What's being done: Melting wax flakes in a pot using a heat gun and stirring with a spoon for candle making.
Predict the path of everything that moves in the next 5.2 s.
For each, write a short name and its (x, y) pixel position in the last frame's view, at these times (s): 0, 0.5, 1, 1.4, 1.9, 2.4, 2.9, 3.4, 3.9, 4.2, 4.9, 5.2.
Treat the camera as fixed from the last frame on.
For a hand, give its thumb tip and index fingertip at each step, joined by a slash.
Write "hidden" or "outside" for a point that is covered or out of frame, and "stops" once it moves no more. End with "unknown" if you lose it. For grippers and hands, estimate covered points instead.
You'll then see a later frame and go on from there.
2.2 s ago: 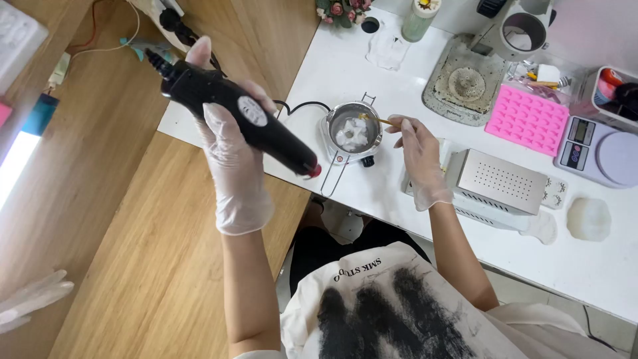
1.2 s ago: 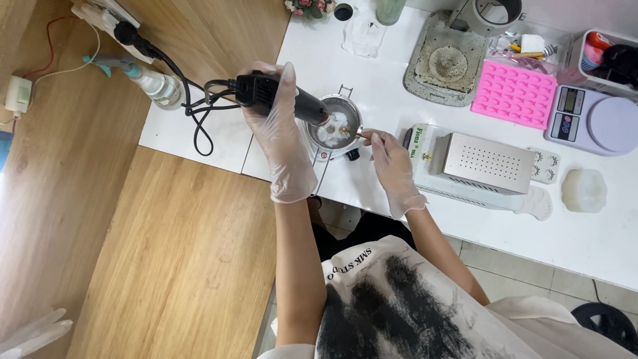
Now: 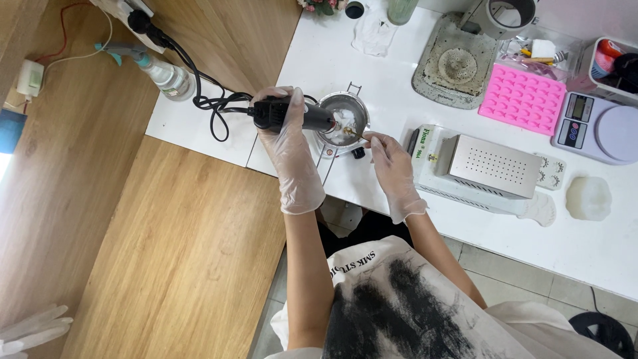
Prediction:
black heat gun: (290, 116) (290, 117) (292, 118) (293, 117) (292, 118) (292, 117) (293, 118) (293, 116) (291, 108) (293, 100) stops
gold stirring spoon: (364, 139) (363, 140) (364, 140) (365, 140) (364, 141) (364, 141) (363, 142) (366, 135) (362, 121) (359, 121) stops
left hand: (299, 94)/(284, 97) (300, 96)/(284, 98) (303, 96)/(286, 98) (304, 96)/(288, 97) (302, 95)/(287, 97) (301, 95)/(287, 97) (301, 96)/(288, 99) (304, 94)/(290, 96) (307, 93)/(290, 95) (317, 92)/(296, 86) (318, 84)/(301, 82) (321, 87)/(305, 85)
right hand: (374, 141)/(367, 135) (373, 142)/(367, 137) (373, 143)/(366, 137) (374, 143)/(366, 137) (374, 143)/(366, 138) (373, 143)/(365, 138) (373, 144)/(365, 139) (379, 139)/(370, 133) (378, 122)/(369, 123) (375, 121)/(365, 125) stops

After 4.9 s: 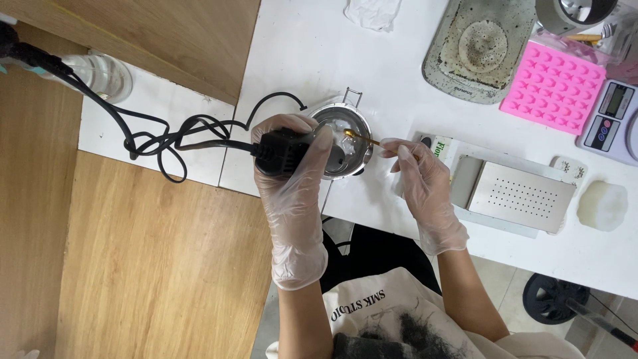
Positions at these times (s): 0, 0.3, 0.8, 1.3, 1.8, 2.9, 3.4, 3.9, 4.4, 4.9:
black heat gun: (297, 155) (301, 160) (303, 160) (283, 166) (292, 168) (294, 194) (288, 194) (287, 197) (284, 202) (297, 203)
gold stirring spoon: (374, 142) (375, 146) (376, 147) (378, 147) (379, 149) (366, 178) stops
left hand: (334, 135)/(305, 131) (339, 140)/(311, 135) (342, 140)/(313, 136) (318, 143)/(290, 145) (322, 141)/(295, 143) (302, 169)/(278, 174) (292, 170)/(265, 178) (294, 172)/(260, 180) (308, 176)/(274, 182) (335, 177)/(303, 182)
right hand: (400, 149)/(384, 148) (403, 153)/(386, 152) (404, 155)/(386, 153) (402, 157)/(387, 153) (404, 159)/(390, 152) (384, 191)/(372, 178) stops

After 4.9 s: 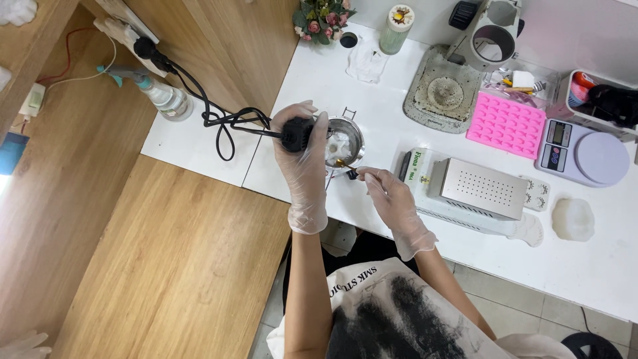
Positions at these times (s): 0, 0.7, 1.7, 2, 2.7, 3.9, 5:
black heat gun: (303, 134) (302, 131) (299, 135) (299, 135) (299, 136) (333, 90) (337, 96)
left hand: (326, 119)/(307, 115) (322, 118)/(304, 113) (314, 120)/(297, 117) (313, 121)/(297, 118) (314, 122)/(298, 118) (363, 72)/(348, 65) (367, 77)/(347, 66)

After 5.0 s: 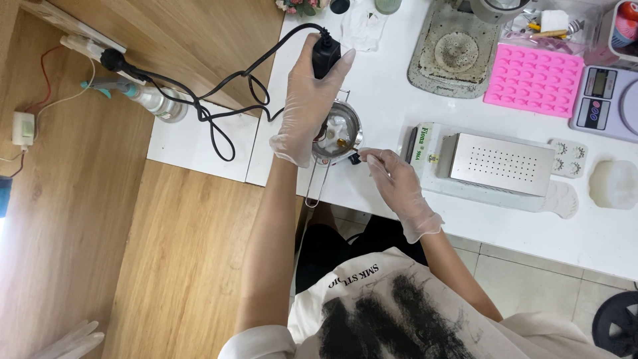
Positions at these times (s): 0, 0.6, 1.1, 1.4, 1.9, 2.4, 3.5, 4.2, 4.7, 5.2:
black heat gun: (323, 80) (323, 91) (324, 93) (326, 91) (325, 88) (322, 81) (315, 78) (311, 80) (315, 103) (308, 109)
left hand: (352, 55)/(332, 43) (347, 58)/(329, 43) (349, 62)/(329, 50) (350, 61)/(326, 47) (348, 59)/(337, 57) (349, 61)/(333, 50) (344, 60)/(330, 53) (335, 57)/(319, 48) (331, 73)/(320, 72) (316, 75)/(308, 79)

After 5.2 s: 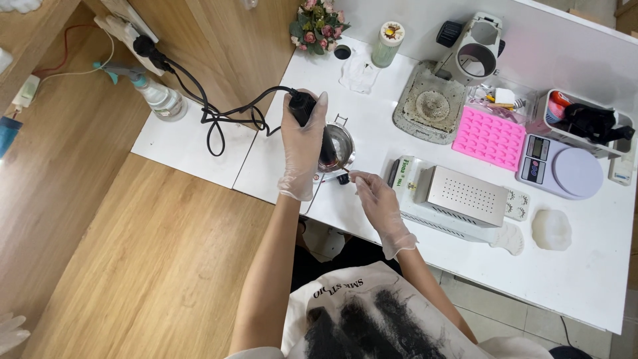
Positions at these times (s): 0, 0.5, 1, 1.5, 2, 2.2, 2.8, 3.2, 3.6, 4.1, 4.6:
black heat gun: (312, 125) (313, 125) (329, 127) (349, 120) (347, 120) (347, 121) (343, 120) (334, 119) (332, 118) (324, 116) (321, 120)
left hand: (324, 98)/(316, 101) (325, 98)/(317, 102) (342, 101)/(334, 105) (373, 105)/(360, 98) (371, 106)/(358, 99) (370, 106)/(358, 99) (368, 107)/(355, 101) (359, 106)/(346, 100) (355, 105)/(340, 97) (346, 102)/(335, 98) (341, 102)/(331, 100)

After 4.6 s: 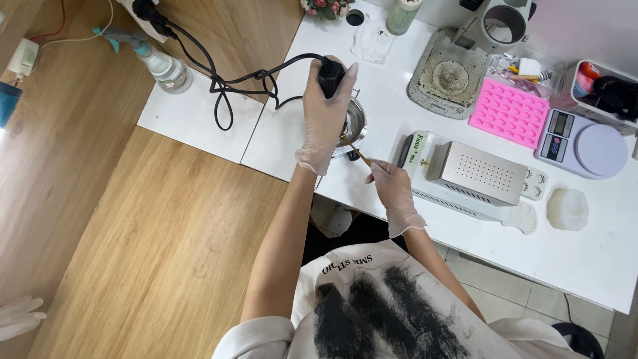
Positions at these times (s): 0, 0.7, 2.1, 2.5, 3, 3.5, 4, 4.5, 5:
left hand: (354, 71)/(343, 69) (340, 53)/(331, 54) (343, 58)/(334, 61) (342, 52)/(334, 58) (334, 53)/(326, 57) (336, 52)/(330, 59) (342, 58)/(330, 60) stops
right hand: (374, 165)/(368, 163) (373, 169)/(368, 166) (370, 170)/(370, 164) (366, 173)/(367, 167) stops

